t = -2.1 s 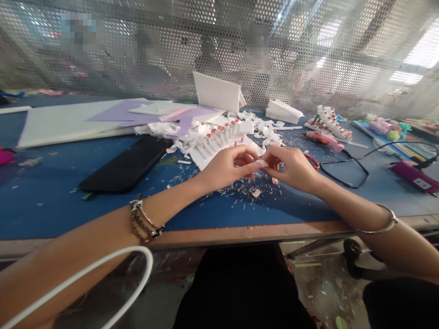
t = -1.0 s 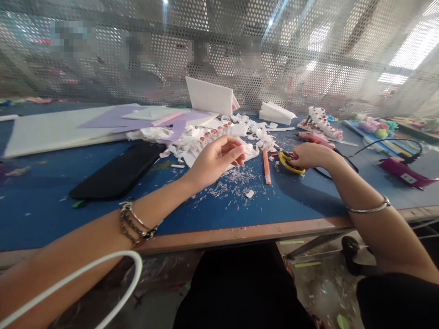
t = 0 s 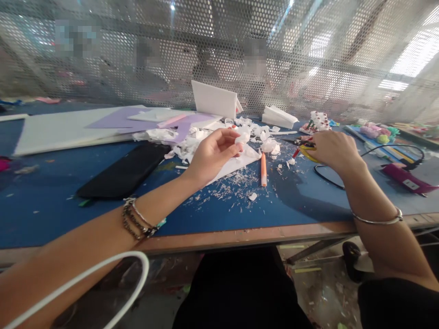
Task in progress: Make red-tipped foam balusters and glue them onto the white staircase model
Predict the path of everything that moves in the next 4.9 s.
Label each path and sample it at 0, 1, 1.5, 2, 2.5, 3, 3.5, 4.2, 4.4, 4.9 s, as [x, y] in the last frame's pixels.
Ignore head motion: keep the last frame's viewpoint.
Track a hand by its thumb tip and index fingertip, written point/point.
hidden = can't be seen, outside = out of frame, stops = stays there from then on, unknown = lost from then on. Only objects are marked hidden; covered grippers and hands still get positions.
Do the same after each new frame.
scissors with red and yellow handles: [303, 147] [291, 141] [298, 141] [306, 137] [314, 132] [328, 128] [311, 135] [293, 143] [290, 145] [293, 143]
small white foam piece: [243, 137] [243, 140] [265, 151] [282, 134] [274, 126] [267, 118] [260, 110] [272, 109] [273, 113] [277, 120]
left hand: [243, 146]/[239, 139] [244, 143]/[241, 142] [264, 153]/[264, 148] [287, 138]/[285, 134] [269, 122]/[268, 113] [251, 115]/[248, 108] [258, 112]/[258, 102] [267, 105]/[270, 113] [269, 109]/[271, 117] [274, 116]/[274, 122]
right hand: [304, 148]/[315, 147] [277, 147]/[289, 147] [284, 140]/[299, 152] unknown

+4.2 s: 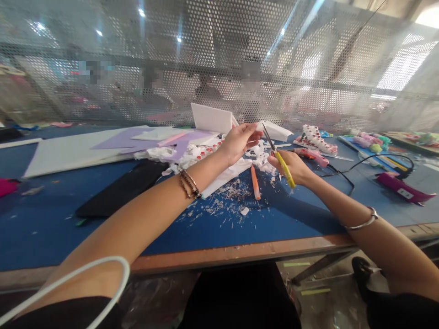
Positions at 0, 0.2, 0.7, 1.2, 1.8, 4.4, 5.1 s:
scissors with red and yellow handles: [279, 158] [277, 160] [278, 158] [276, 157] [276, 157] [275, 175] [275, 175]
pink hot glue gun: [313, 156] [313, 156] [313, 156] [313, 156] [313, 156] hidden [263, 153]
small white foam piece: [259, 127] [261, 131] [265, 136] [261, 136] [262, 138] [214, 168] [221, 176]
left hand: [255, 124]/[258, 131] [257, 127]/[259, 134] [262, 133]/[263, 138] [261, 135]/[261, 137] [260, 136]/[259, 138] [213, 169]/[214, 167] [219, 174]/[224, 173]

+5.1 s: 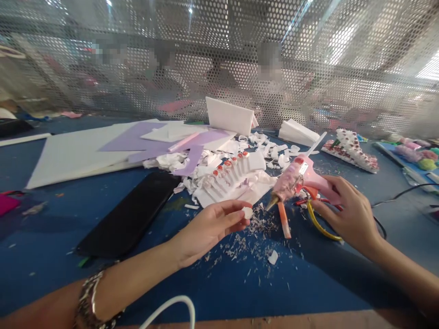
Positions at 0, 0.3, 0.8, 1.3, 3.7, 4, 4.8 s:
pink hot glue gun: [299, 179] [295, 179] [292, 179] [291, 180] [360, 180] stops
small white foam piece: [248, 213] [250, 211] [250, 213] [251, 214] [243, 153] [250, 145] [253, 147]
left hand: [247, 212]/[251, 206] [249, 211]/[251, 206] [248, 213]/[253, 208] [249, 213]/[252, 208] [241, 161]/[243, 157] [253, 145]/[254, 144] [255, 148]/[255, 146]
right hand: [310, 197]/[317, 182] [308, 200]/[313, 183] [307, 199]/[312, 182] [307, 198]/[311, 181] [339, 173]/[349, 167] [297, 162]/[296, 154] [280, 159]/[276, 150]

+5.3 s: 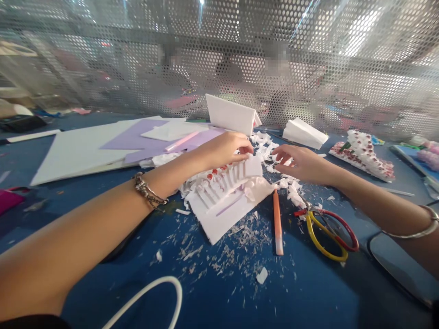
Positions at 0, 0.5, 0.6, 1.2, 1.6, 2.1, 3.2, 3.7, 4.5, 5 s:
orange marker pen: [277, 222] [277, 222] [277, 222] [277, 222] [277, 222] [277, 222] [279, 226] [344, 225] [346, 195] [345, 193]
white foam staircase model: [227, 190] [226, 191] [225, 191] [225, 192] [225, 190] [225, 197] [212, 242] [222, 255] [227, 265] [227, 266]
left hand: [251, 156]/[252, 155] [251, 159]/[251, 157] [250, 159]/[252, 157] [251, 161]/[251, 161] [251, 163]/[252, 160] [245, 178]/[245, 160] [245, 216]/[239, 212] [265, 230]/[255, 223] [268, 237]/[251, 231] [269, 231]/[247, 231]
right hand: [275, 167]/[272, 158] [255, 177]/[250, 162] [254, 181]/[249, 164] [254, 182]/[251, 169] [254, 182]/[251, 168] [255, 190]/[254, 166] [281, 214]/[279, 216] [301, 204]/[297, 198] [266, 220]/[287, 219] [265, 219]/[289, 220]

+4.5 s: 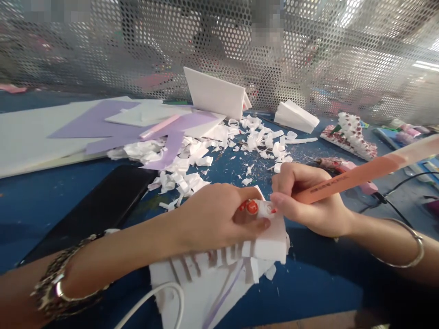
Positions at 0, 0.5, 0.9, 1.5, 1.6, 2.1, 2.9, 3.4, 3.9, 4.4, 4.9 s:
orange marker pen: [360, 175] [358, 173] [358, 174] [357, 171] [357, 170] [358, 163] [358, 165] [355, 162] [352, 164] [340, 163] [342, 163]
white foam staircase model: [226, 256] [226, 257] [227, 256] [227, 256] [227, 256] [226, 255] [225, 252] [224, 252] [223, 249] [223, 245] [230, 251]
left hand: [270, 224]/[250, 220] [270, 218]/[246, 221] [266, 213]/[252, 222] [268, 215]/[256, 221] [271, 215]/[258, 220] [274, 215]/[258, 222] [272, 212]/[262, 217] [270, 212]/[260, 217] [269, 208]/[256, 217] [268, 201]/[258, 211] [235, 258]/[258, 230]
right hand: [268, 207]/[292, 205] [267, 207]/[294, 206] [265, 210]/[292, 208] [266, 207]/[293, 206] [267, 206]/[293, 205] [266, 207]/[291, 205] [268, 204]/[290, 202] [267, 202]/[291, 202] [265, 197]/[287, 200] [262, 194]/[282, 195] [263, 193]/[284, 194]

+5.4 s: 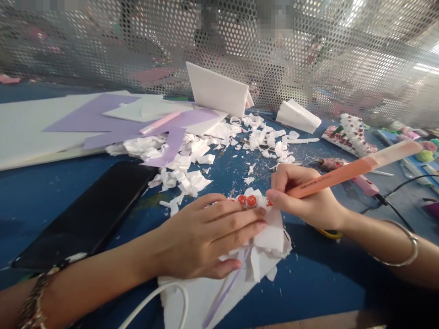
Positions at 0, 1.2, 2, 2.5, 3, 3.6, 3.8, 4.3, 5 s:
orange marker pen: [351, 171] [356, 176] [354, 171] [324, 142] [310, 127] [309, 130] [292, 128] [284, 133] [299, 130]
left hand: [245, 257]/[265, 229] [245, 253]/[265, 228] [244, 249]/[263, 228] [240, 245]/[262, 228] [238, 241]/[263, 226] stops
right hand: [265, 196]/[287, 200] [267, 196]/[289, 201] [267, 192]/[288, 197] [251, 186]/[277, 191] [245, 191]/[269, 192] [246, 196]/[272, 196] [244, 191]/[268, 191] [243, 194]/[269, 193] [251, 190]/[274, 191]

